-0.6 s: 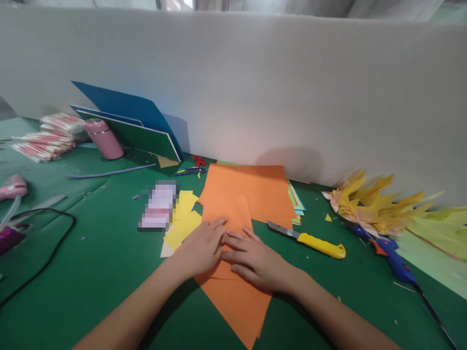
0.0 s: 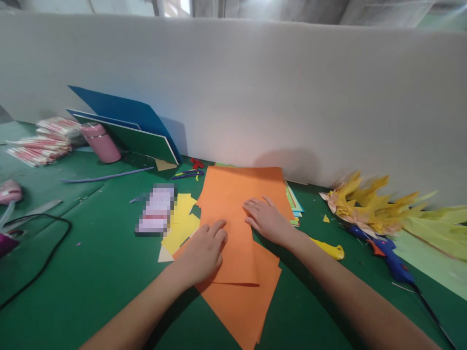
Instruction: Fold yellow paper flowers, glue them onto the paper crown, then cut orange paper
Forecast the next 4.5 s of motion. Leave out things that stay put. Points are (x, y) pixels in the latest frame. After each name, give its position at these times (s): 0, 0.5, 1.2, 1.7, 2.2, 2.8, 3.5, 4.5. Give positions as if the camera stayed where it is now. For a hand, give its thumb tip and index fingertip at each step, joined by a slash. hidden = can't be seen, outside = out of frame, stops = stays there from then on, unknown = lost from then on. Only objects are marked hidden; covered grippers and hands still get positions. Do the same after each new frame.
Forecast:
folded orange paper sheet: (230, 238) (230, 239) (228, 236) (228, 237) (220, 228) (218, 231) (219, 234) (221, 236)
left hand: (212, 249)/(222, 245) (212, 247)/(223, 243) (259, 300)/(256, 264) (253, 300)/(248, 270) (250, 272)/(245, 246) (233, 240)/(237, 237) (246, 255)/(247, 239) (214, 222)/(218, 215)
right hand: (246, 217)/(240, 210) (246, 245)/(241, 237) (254, 246)/(242, 235) (254, 244)/(248, 224) (247, 228)/(243, 211) (249, 237)/(239, 230) (265, 257)/(255, 268) (266, 262)/(256, 250)

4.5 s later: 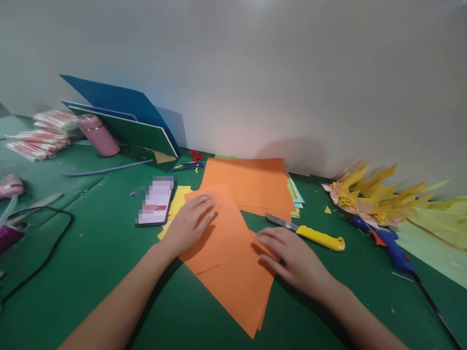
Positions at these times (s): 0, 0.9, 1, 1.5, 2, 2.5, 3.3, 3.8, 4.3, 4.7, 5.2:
folded orange paper sheet: (220, 227) (220, 205) (226, 194) (230, 196) (233, 193) (232, 194) (233, 192) (231, 190) (227, 190) (225, 191) (222, 209)
left hand: (212, 214)/(217, 207) (207, 206)/(201, 191) (204, 201)/(198, 192) (215, 208)/(214, 220) (216, 236)/(223, 230) (215, 240)/(221, 232) (219, 221)/(218, 204) (218, 219)/(224, 205) (214, 216)/(218, 199) (213, 216)/(218, 199) (212, 237)/(213, 217)
right hand: (264, 253)/(254, 241) (246, 221)/(251, 203) (254, 216)/(257, 199) (244, 223)/(243, 224) (246, 222)/(244, 222) (245, 222)/(245, 223) (245, 222)/(245, 223) (246, 220)/(245, 224) (248, 218)/(247, 231) (249, 217)/(252, 234) (253, 213)/(252, 233)

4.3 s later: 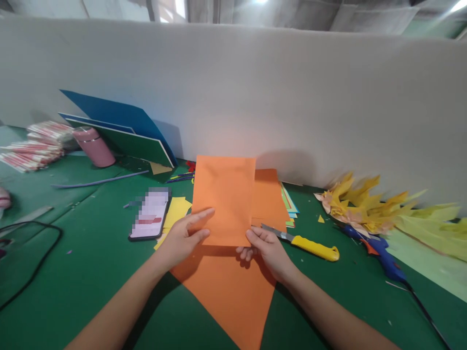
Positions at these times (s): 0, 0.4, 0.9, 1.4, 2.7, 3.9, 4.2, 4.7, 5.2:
folded orange paper sheet: (223, 201) (221, 203) (218, 221) (202, 214) (201, 217) (203, 221) (205, 221) (209, 227) (216, 241)
yellow-handled knife: (300, 242) (300, 242) (300, 242) (300, 242) (275, 254) (285, 248) (283, 248) (275, 253) (273, 255)
left hand: (210, 228)/(214, 210) (210, 229)/(214, 210) (208, 250)/(209, 228) (202, 242)/(198, 220) (213, 254)/(200, 223) (225, 264)/(199, 229) (226, 268)/(202, 230) (221, 271)/(211, 237) (226, 282)/(223, 249)
right hand: (244, 230)/(244, 243) (245, 229)/(248, 246) (249, 225)/(248, 245) (268, 224)/(265, 221) (274, 256)/(266, 247) (284, 249)/(275, 241) (283, 249)/(274, 240) (274, 254)/(267, 248) (275, 255)/(266, 247)

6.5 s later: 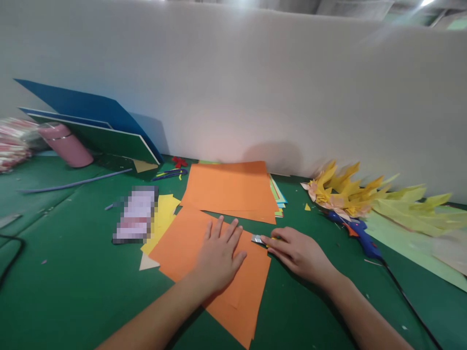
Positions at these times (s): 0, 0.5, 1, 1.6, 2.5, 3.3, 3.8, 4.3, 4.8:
yellow-handled knife: (267, 243) (267, 243) (272, 239) (272, 241) (266, 237) (267, 231) (266, 231) (258, 232) (257, 230)
right hand: (270, 247)/(261, 239) (271, 246)/(260, 239) (275, 242)/(262, 236) (276, 244)/(262, 237) (268, 239)/(257, 233) (266, 234)/(256, 230) (267, 235)/(257, 232) (251, 238)/(249, 238) (251, 238)/(249, 237)

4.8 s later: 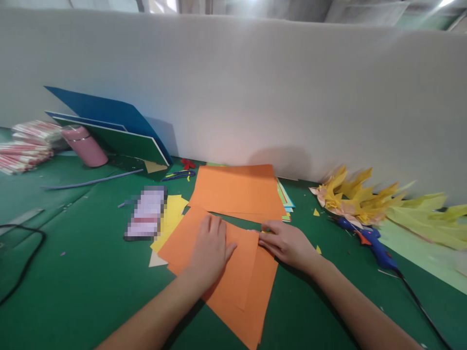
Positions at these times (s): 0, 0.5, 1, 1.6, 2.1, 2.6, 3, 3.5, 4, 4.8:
folded orange paper sheet: (217, 253) (217, 253) (217, 254) (217, 254) (208, 248) (204, 246) (218, 257) (222, 266) (223, 272) hidden
yellow-handled knife: (265, 232) (265, 232) (271, 232) (275, 230) (278, 232) (279, 239) (272, 238) (263, 237) (266, 244) (264, 244)
left hand: (234, 240)/(229, 228) (232, 241)/(216, 217) (233, 241)/(218, 216) (259, 277)/(241, 260) (228, 248)/(226, 257) (218, 236)/(216, 242) (221, 219)/(225, 237) (212, 227)/(217, 225) (220, 247)/(222, 229) unknown
right hand: (259, 240)/(256, 239) (261, 239)/(256, 235) (270, 236)/(260, 230) (273, 233)/(263, 227) (280, 234)/(267, 229) (280, 242)/(267, 237) (257, 240)/(254, 240) (264, 241)/(253, 238) (268, 247)/(255, 237) (267, 250)/(252, 241)

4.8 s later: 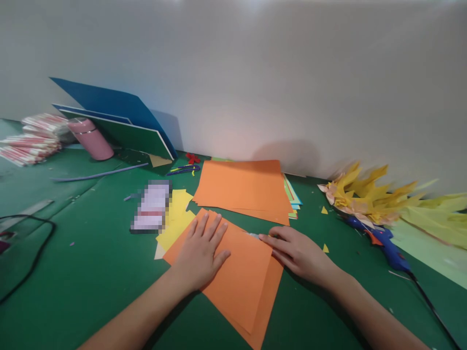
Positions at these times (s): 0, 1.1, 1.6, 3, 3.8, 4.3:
yellow-handled knife: (269, 240) (247, 227) (232, 220) (285, 228) (296, 232) (296, 232)
large flat orange paper sheet: (242, 186) (242, 186) (242, 186) (242, 186) (242, 186) (237, 177)
right hand: (272, 247)/(256, 237) (252, 230)/(242, 224) (236, 224)/(228, 217) (291, 232)/(277, 226) (280, 210)/(272, 201) (282, 196)/(272, 196)

